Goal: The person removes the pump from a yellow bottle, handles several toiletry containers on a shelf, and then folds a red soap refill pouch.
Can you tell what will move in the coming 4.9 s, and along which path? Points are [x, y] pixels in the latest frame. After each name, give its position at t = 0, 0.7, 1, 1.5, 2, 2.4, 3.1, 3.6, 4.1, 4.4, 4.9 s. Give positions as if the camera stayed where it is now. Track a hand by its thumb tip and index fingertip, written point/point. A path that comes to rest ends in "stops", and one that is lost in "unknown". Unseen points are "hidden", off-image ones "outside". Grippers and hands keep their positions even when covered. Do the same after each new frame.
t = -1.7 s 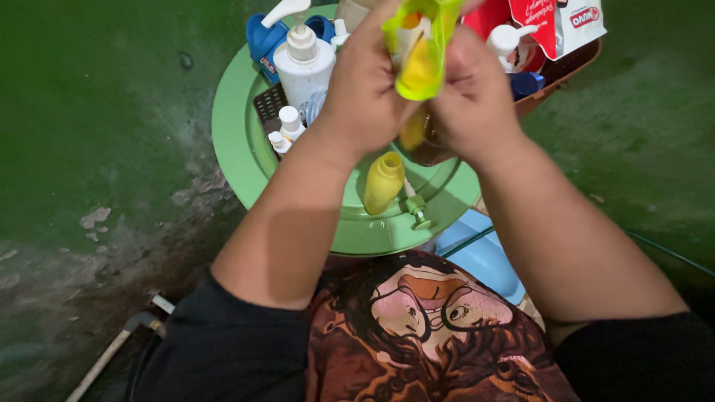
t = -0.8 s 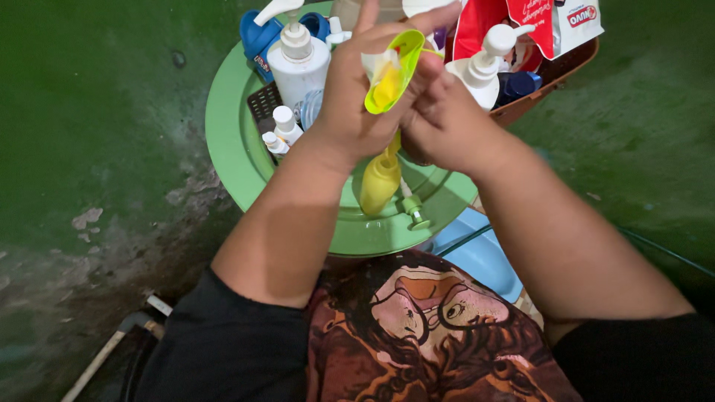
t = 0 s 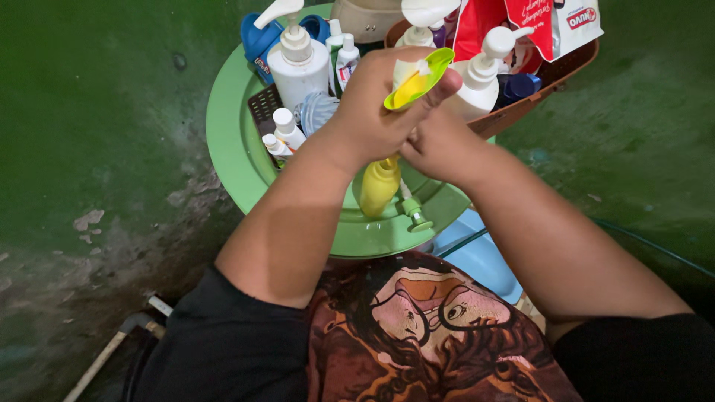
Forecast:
yellow refill pouch: [416, 82] [428, 71] [431, 74] [433, 75] [412, 64] [308, 112] [511, 143] [475, 125] [332, 189] [306, 202] [229, 192]
yellow bottle: [379, 189] [379, 189] [379, 189] [379, 189] [379, 189] [379, 189] [370, 177] [376, 180] [329, 195] [342, 188] [356, 176]
green pump dispenser: [412, 209] [412, 209] [412, 209] [412, 209] [412, 209] [412, 209] [412, 209] [412, 209] [402, 194] [396, 186] [421, 172]
left hand: [461, 83]/[431, 91] [466, 74]/[462, 65] [468, 78]/[454, 82] [471, 82]/[465, 70] [451, 69]/[444, 75] [268, 130]/[284, 76] [392, 192]/[349, 140] [380, 209]/[367, 157] [347, 217]/[322, 171] [357, 211]/[331, 164] [370, 203]/[347, 153]
right hand: [399, 143]/[384, 118] [399, 149]/[384, 130] [397, 152]/[382, 134] [391, 152]/[375, 132] [388, 155]/[378, 130] [401, 124]/[402, 113] [497, 150]/[501, 144] [492, 160]/[502, 158] [406, 193]/[408, 180] [404, 208]/[405, 176] [446, 183]/[444, 158]

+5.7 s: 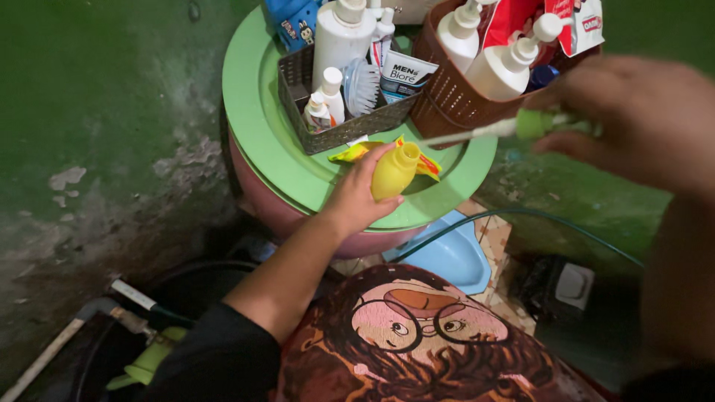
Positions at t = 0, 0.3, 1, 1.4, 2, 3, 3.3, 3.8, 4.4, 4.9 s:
yellow bottle: [395, 172] [392, 172] [385, 181] [384, 184] [387, 178] [382, 192] [385, 209] [400, 183] [387, 221] [349, 168]
green pump dispenser: [533, 124] [505, 128] [403, 163] [405, 157] [407, 151] [416, 139] [429, 138] [442, 124] [437, 179] [374, 133]
left hand: [400, 202]/[390, 144] [398, 201]/[388, 143] [391, 203]/[383, 148] [388, 207]/[386, 157] [385, 209]/[389, 154] [384, 211]/[396, 163] [368, 208]/[417, 201] [413, 200]/[408, 148] [393, 238]/[412, 201] [361, 185]/[331, 139]
right hand: [546, 151]/[542, 101] [523, 149]/[514, 100] [404, 172]/[386, 157] [406, 175]/[389, 168] [459, 133]/[475, 63] [399, 160]/[386, 150] [426, 160]/[403, 152] [429, 141]/[411, 116] [411, 196]/[423, 174] [374, 158]/[385, 143]

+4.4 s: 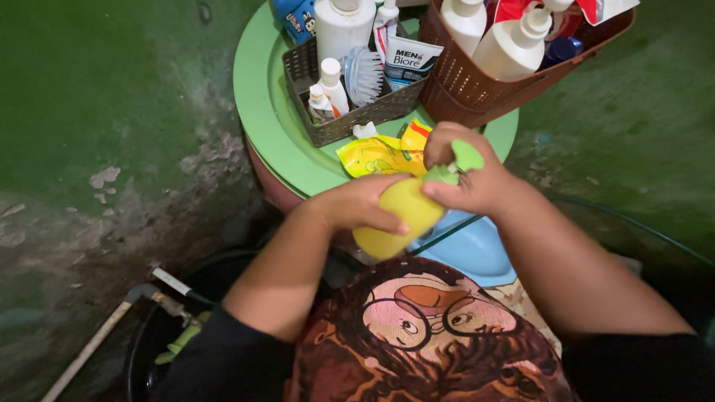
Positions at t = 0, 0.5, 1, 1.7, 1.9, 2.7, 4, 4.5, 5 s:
yellow refill pouch: [385, 154] [385, 154] [393, 158] [387, 142] [386, 140] [389, 129] [367, 120] stops
yellow bottle: [399, 216] [360, 162] [273, 67] [279, 53] stops
green pump dispenser: [447, 172] [382, 126] [272, 23] outside stops
white bottle: [344, 28] [344, 28] [344, 28] [344, 28] [344, 28] [344, 28] outside [480, 76] [440, 166]
white pump dispenser: outside outside outside outside outside outside outside outside [504, 138]
left hand: [406, 232]/[427, 194] [375, 178]/[344, 132] [289, 92]/[241, 48] [314, 114]/[251, 70] [351, 138]/[306, 96] [411, 186]/[401, 141] [405, 88]/outside [474, 128]/[462, 16] [434, 204]/[456, 128]
right hand: [425, 189]/[438, 166] [387, 151]/[399, 135] [411, 208]/[399, 168] [400, 166]/[391, 136] [395, 163]/[387, 135] [503, 109]/[498, 98] outside outside [475, 126]/[478, 136]

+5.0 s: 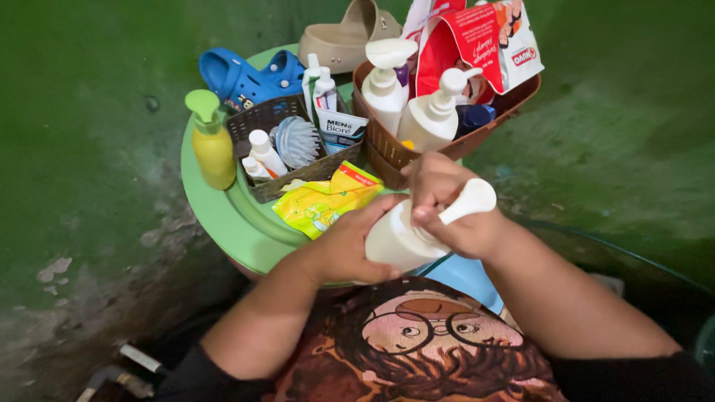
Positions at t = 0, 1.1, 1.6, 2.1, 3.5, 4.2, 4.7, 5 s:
white bottle: [400, 238] [399, 236] [396, 246] [379, 259] [399, 216] [382, 232] [347, 199] [347, 208]
white pump dispenser: [447, 217] [456, 204] [448, 225] [452, 223] [548, 143] [495, 173] [424, 184] [430, 190]
left hand: [398, 278]/[409, 200] [397, 270]/[402, 190] [384, 284]/[410, 217] [359, 254]/[414, 240] [400, 247]/[392, 185] [398, 250]/[367, 205] [365, 223]/[325, 183] [361, 231]/[330, 187]
right hand: [415, 215]/[423, 218] [427, 210]/[438, 124] [431, 256]/[414, 222] [455, 250]/[429, 228] [553, 139]/[560, 135] [506, 162]/[498, 154] [431, 187]/[429, 194] [439, 197]/[441, 207]

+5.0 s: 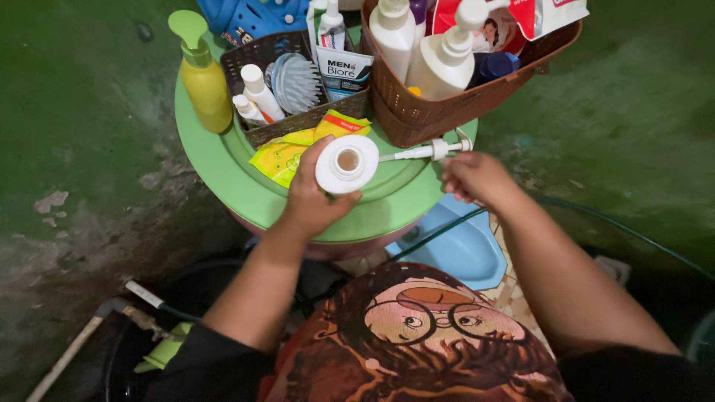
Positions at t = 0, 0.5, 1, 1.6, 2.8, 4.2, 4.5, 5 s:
white bottle: [346, 166] [352, 175] [350, 180] stops
red and white soap refill pouch: [540, 17] [510, 2] outside [713, 101] [370, 284] [228, 246] [225, 269] [244, 252]
left hand: [357, 192]/[326, 140] [366, 214]/[327, 137] [344, 211]/[322, 126] [476, 159]/[520, 181] [220, 105]/[207, 101] [240, 237]/[241, 213] [268, 278]/[281, 260] [292, 254]/[297, 255]
right hand: [447, 163]/[447, 175] [501, 54]/outside outside outside [475, 167]/[510, 11] [309, 253]/[301, 214] [315, 254]/[304, 230] [311, 260]/[305, 246]

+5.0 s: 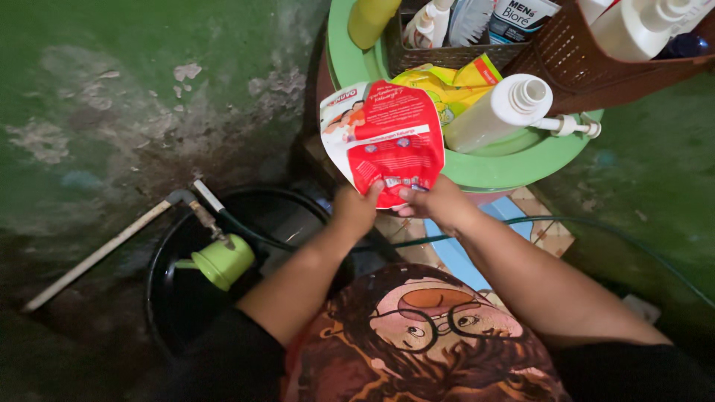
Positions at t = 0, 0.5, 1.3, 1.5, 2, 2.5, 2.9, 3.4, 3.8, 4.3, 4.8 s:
red and white soap refill pouch: [383, 142] [376, 149] [414, 163] [421, 171] [433, 172] [458, 189] [462, 197] [464, 193] [461, 197] [469, 212] [500, 214]
left hand: [380, 184]/[380, 189] [372, 187]/[379, 187] [402, 212]/[406, 197] [409, 221]/[411, 200] [420, 211]/[420, 193] [436, 218]/[438, 199] [459, 215]/[458, 194] [458, 225]/[459, 195] [452, 221]/[459, 205] [447, 206]/[461, 199] [490, 235]/[496, 197]
right hand: [403, 191]/[398, 178] [410, 192]/[398, 184] [426, 191]/[426, 173] [446, 191]/[450, 165] [453, 216]/[447, 194] [454, 222]/[445, 191] [461, 213]/[451, 199] [480, 211]/[471, 193] [475, 213]/[463, 192] [443, 229]/[441, 212] [474, 245]/[475, 213]

